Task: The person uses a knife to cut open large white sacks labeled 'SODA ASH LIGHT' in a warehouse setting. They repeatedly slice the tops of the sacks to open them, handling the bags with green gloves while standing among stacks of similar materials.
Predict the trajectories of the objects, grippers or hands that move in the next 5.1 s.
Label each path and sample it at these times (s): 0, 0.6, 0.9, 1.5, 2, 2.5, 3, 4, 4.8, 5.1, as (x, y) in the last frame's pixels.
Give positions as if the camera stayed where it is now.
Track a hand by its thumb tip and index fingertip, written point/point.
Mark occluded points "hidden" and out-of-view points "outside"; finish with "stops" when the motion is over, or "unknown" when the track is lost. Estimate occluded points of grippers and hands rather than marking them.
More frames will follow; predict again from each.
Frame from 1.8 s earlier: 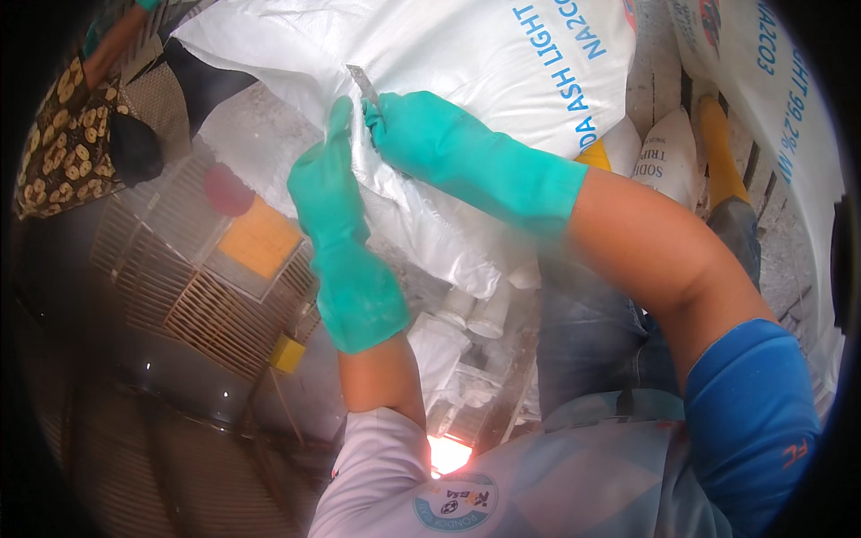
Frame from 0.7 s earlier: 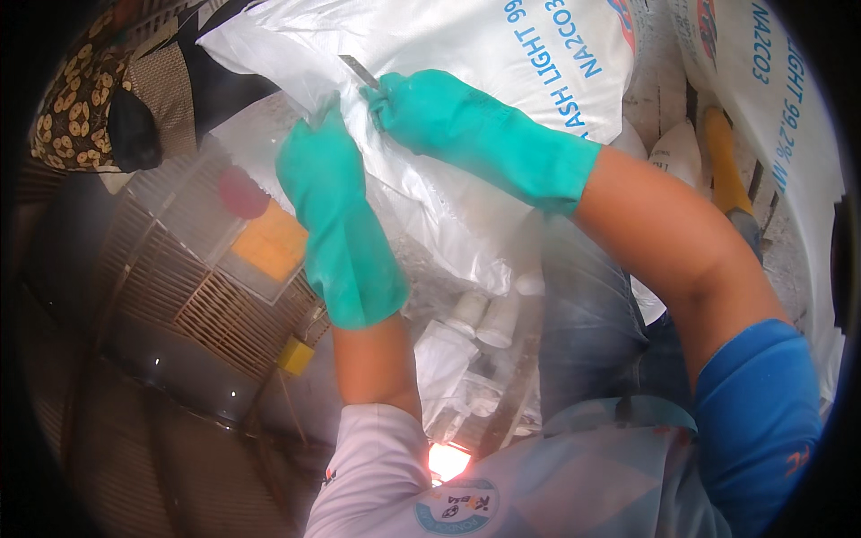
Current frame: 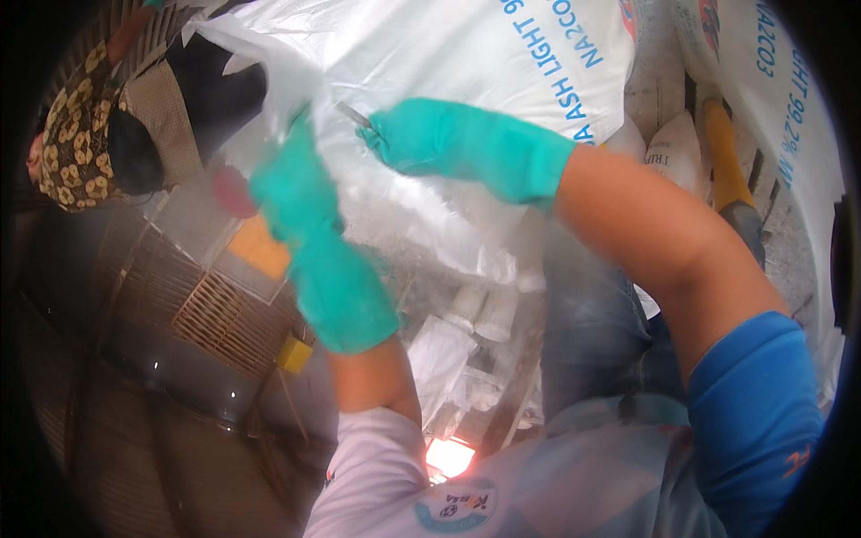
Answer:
small metal knife: (357, 117) (338, 69) (311, 60) outside (331, 1) (308, 21) (307, 29) outside (382, 30) outside
white soda ash sack: (457, 87) (461, 86) (453, 90) outside (450, 9) (424, 28) (438, 24) outside outside outside
left hand: (316, 101)/(313, 131) (319, 123)/(315, 140) (314, 117)/(327, 152) (266, 21)/(219, 85) (302, 18)/(304, 70) (264, 46)/(294, 96) (252, 63)/(257, 65) (259, 22)/(265, 91) (252, 54)/(276, 91) (281, 82)/(271, 68)
right hand: (370, 133)/(379, 139) (344, 96)/(364, 105) (322, 88)/(347, 103) (387, 3)/(413, 54) (334, 16)/(372, 43) (313, 40)/(355, 65) (313, 48)/(354, 67) (303, 12)/(347, 44) (389, 47)/(417, 75) (312, 7)/(350, 40)

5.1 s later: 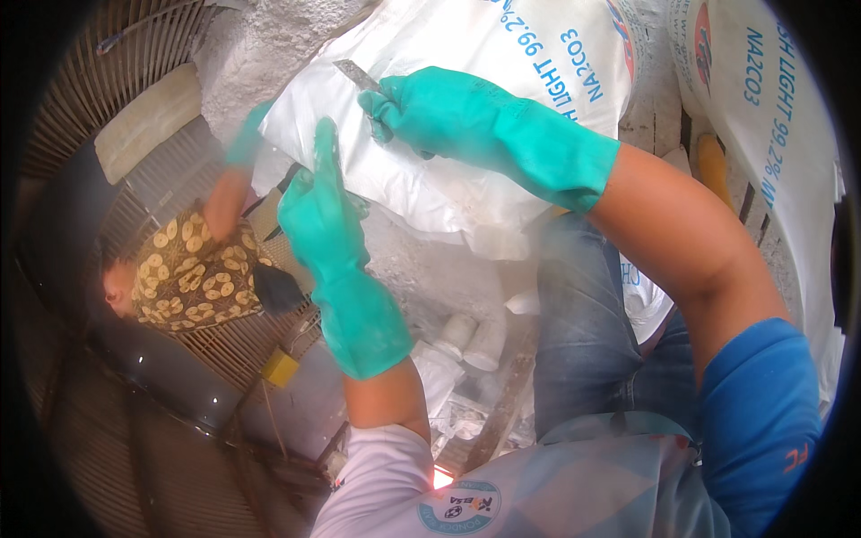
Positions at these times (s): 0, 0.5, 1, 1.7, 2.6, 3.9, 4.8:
small metal knife: (362, 79) (409, 136) (444, 99) (398, 104) (688, 161) (474, 204) (460, 136)
white soda ash sack: (471, 94) (492, 92) (476, 103) (491, 101) (485, 127) (451, 157) (498, 90)
left hand: (335, 161)/(323, 142) (348, 179)/(347, 167) (326, 109)/(291, 131) (370, 178)/(355, 154) (267, 241)/(269, 236) (515, 218)/(516, 226) (487, 166)/(497, 160)
right hand: (364, 99)/(390, 127) (418, 156)/(447, 169) (453, 120)/(472, 157) (408, 125)/(436, 137) (674, 198)/(649, 225) (495, 238)/(511, 233) (466, 154)/(488, 162)

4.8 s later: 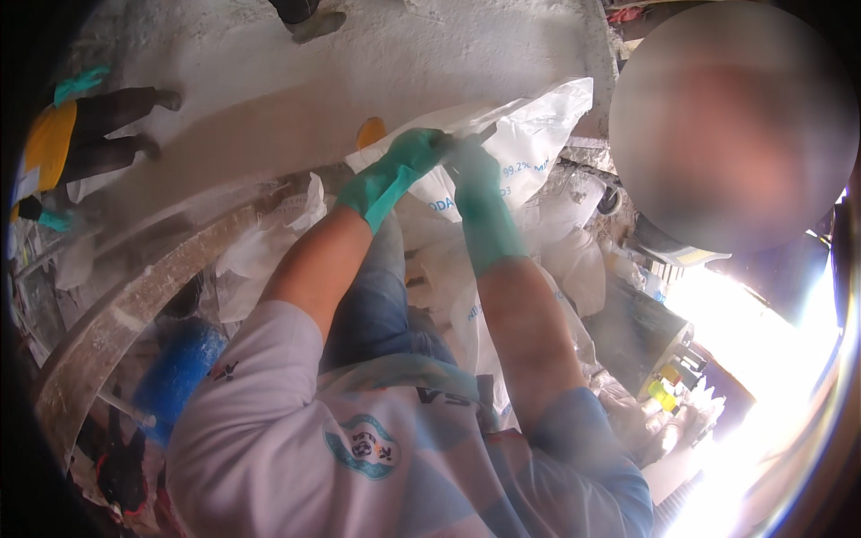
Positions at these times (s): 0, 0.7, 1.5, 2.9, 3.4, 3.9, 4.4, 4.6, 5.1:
small metal knife: (483, 136) (514, 153) (571, 233) (568, 275) (542, 287) (573, 339) (594, 379) (600, 358) (595, 366)
white soda ash sack: (498, 155) (502, 159) (499, 168) (505, 186) (497, 186) (492, 166) stops
left hand: (450, 144)/(448, 148) (467, 142)/(458, 139) (423, 61)/(406, 62) (548, 143)/(546, 135) (515, 101)/(510, 107) (534, 83)/(523, 84) (199, 297)/(220, 264) (136, 382)/(138, 332) (87, 312)/(84, 296)
right hand: (473, 139)/(453, 145) (491, 164)/(480, 170) (558, 241)/(545, 251) (562, 280)/(541, 277) (532, 288)/(512, 290) (552, 356)/(555, 346) (578, 382)/(570, 371) (591, 371)/(577, 359) (567, 355)/(551, 345)

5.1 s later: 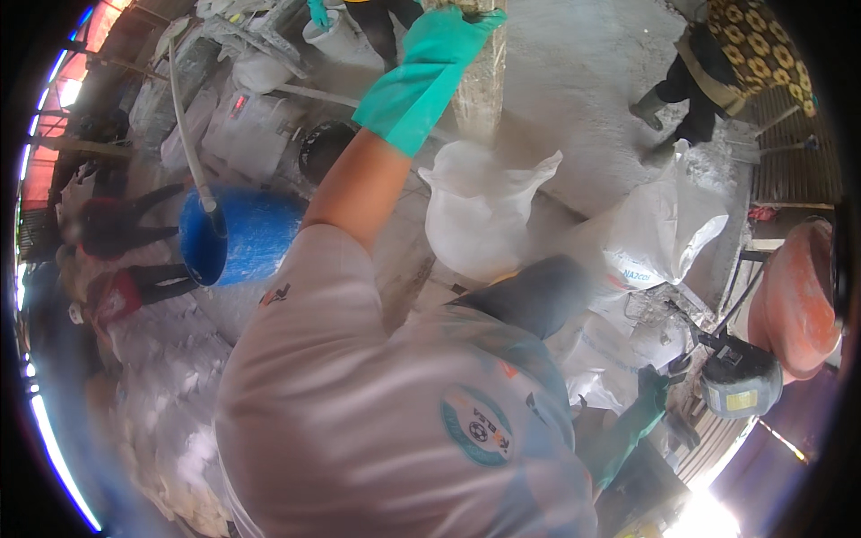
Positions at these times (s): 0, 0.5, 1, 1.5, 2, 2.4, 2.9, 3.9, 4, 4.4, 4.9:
small metal knife: (677, 378) (664, 373) (610, 341) (455, 292) (456, 356) (555, 449) (557, 467) (601, 442) (606, 440) (602, 448) (554, 497)
left hand: (502, 21)/(461, 21) (485, 15)/(448, 15) (384, 82)/(420, 88) (213, 239)/(208, 194) (255, 182)/(246, 148) (305, 136)/(298, 109) (310, 104)/(319, 59) (556, 374)/(571, 361) (569, 358)/(569, 343) (578, 354)/(572, 337) (565, 346)/(555, 330)
right hand: (662, 354)/(651, 347) (652, 379)/(643, 372) (600, 351)/(584, 348) (446, 336)/(461, 329) (448, 388)/(461, 374) (545, 473)/(547, 463) (534, 483)/(539, 474) (589, 452)/(582, 450) (593, 452)/(588, 448) (586, 461)/(588, 454) (550, 497)/(534, 495)

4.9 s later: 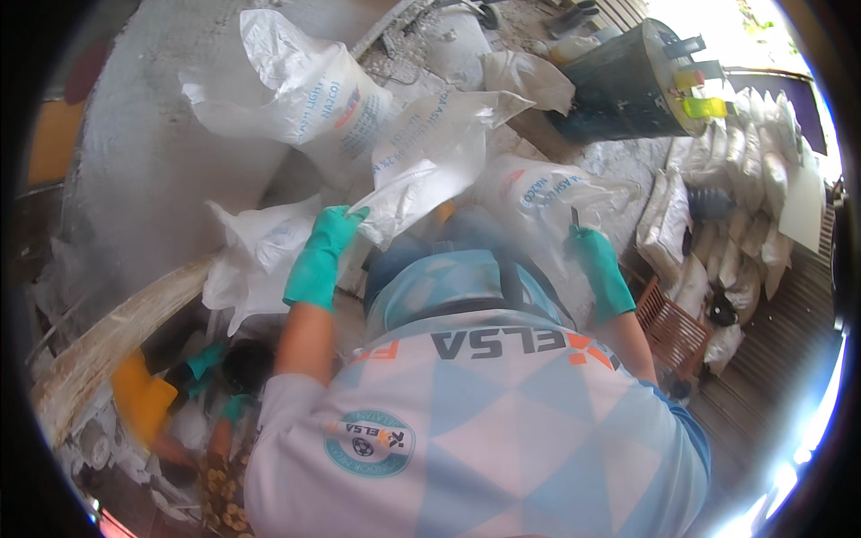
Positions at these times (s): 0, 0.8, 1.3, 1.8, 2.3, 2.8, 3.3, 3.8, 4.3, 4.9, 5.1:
small metal knife: (576, 219) (612, 260) (649, 138) (507, 35) (463, 70) (474, 68) (486, 80) (489, 112) hidden hidden hidden
white soda ash sack: (430, 155) (426, 155) (429, 152) (434, 145) (439, 131) (426, 134) (446, 134) (455, 149) (455, 136) (449, 133) (454, 129)
left hand: (366, 211)/(355, 216) (362, 201)/(353, 209) (362, 192)/(356, 196) (382, 230)/(367, 244) (460, 108)/(469, 109) (442, 126)/(442, 140) (460, 149)/(472, 154) (489, 123)/(502, 134) (471, 123)/(481, 144) (470, 125)/(467, 131) (469, 125)/(472, 134)
right hand: (574, 227)/(567, 243) (601, 279)/(596, 276) (646, 158)/(639, 155) (524, 49)/(518, 53) (480, 68)/(481, 78) (488, 66)/(491, 77) (489, 84)/(491, 94) (506, 121)/(503, 123) (525, 105)/(521, 115) (516, 111)/(513, 111) (526, 91)/(523, 92)

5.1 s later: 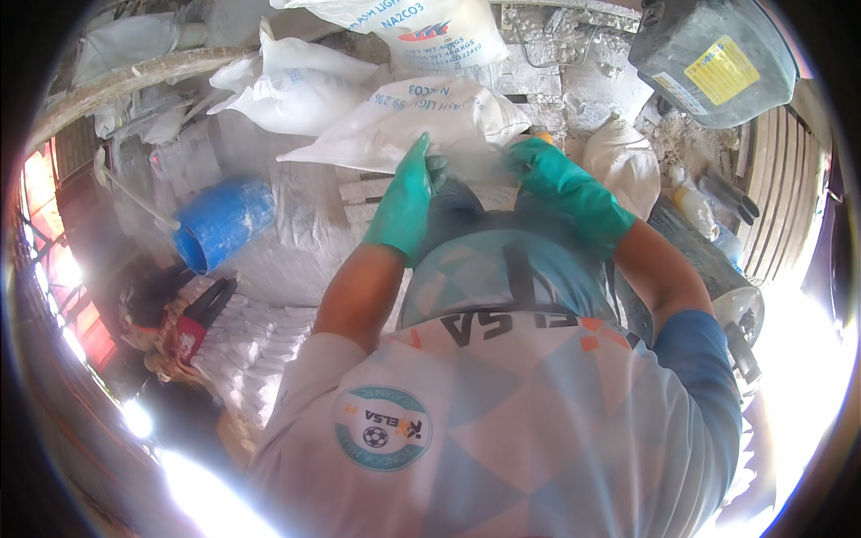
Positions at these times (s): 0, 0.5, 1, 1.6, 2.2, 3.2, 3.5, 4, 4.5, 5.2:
small metal knife: hidden (520, 124) (483, 113) (497, 121) (467, 132) (447, 158) (444, 158) (465, 148) (461, 137) (450, 152)
left hand: (424, 133)/(434, 143) (471, 139)/(476, 145) (446, 137)/(458, 154) (468, 155)/(478, 160) (448, 159)/(453, 169) (447, 174)/(444, 185) (441, 168)/(442, 180) (422, 153)/(427, 175) (450, 153)/(453, 163) (440, 188)/(451, 165)
right hand: (510, 163)/(508, 161) (523, 146)/(520, 144) (482, 124)/(475, 136) (498, 135)/(497, 146) (464, 140)/(465, 154) (475, 184)/(470, 180) (473, 182)/(476, 185) (486, 169)/(484, 175) (468, 157)/(464, 164) (473, 169)/(470, 175)

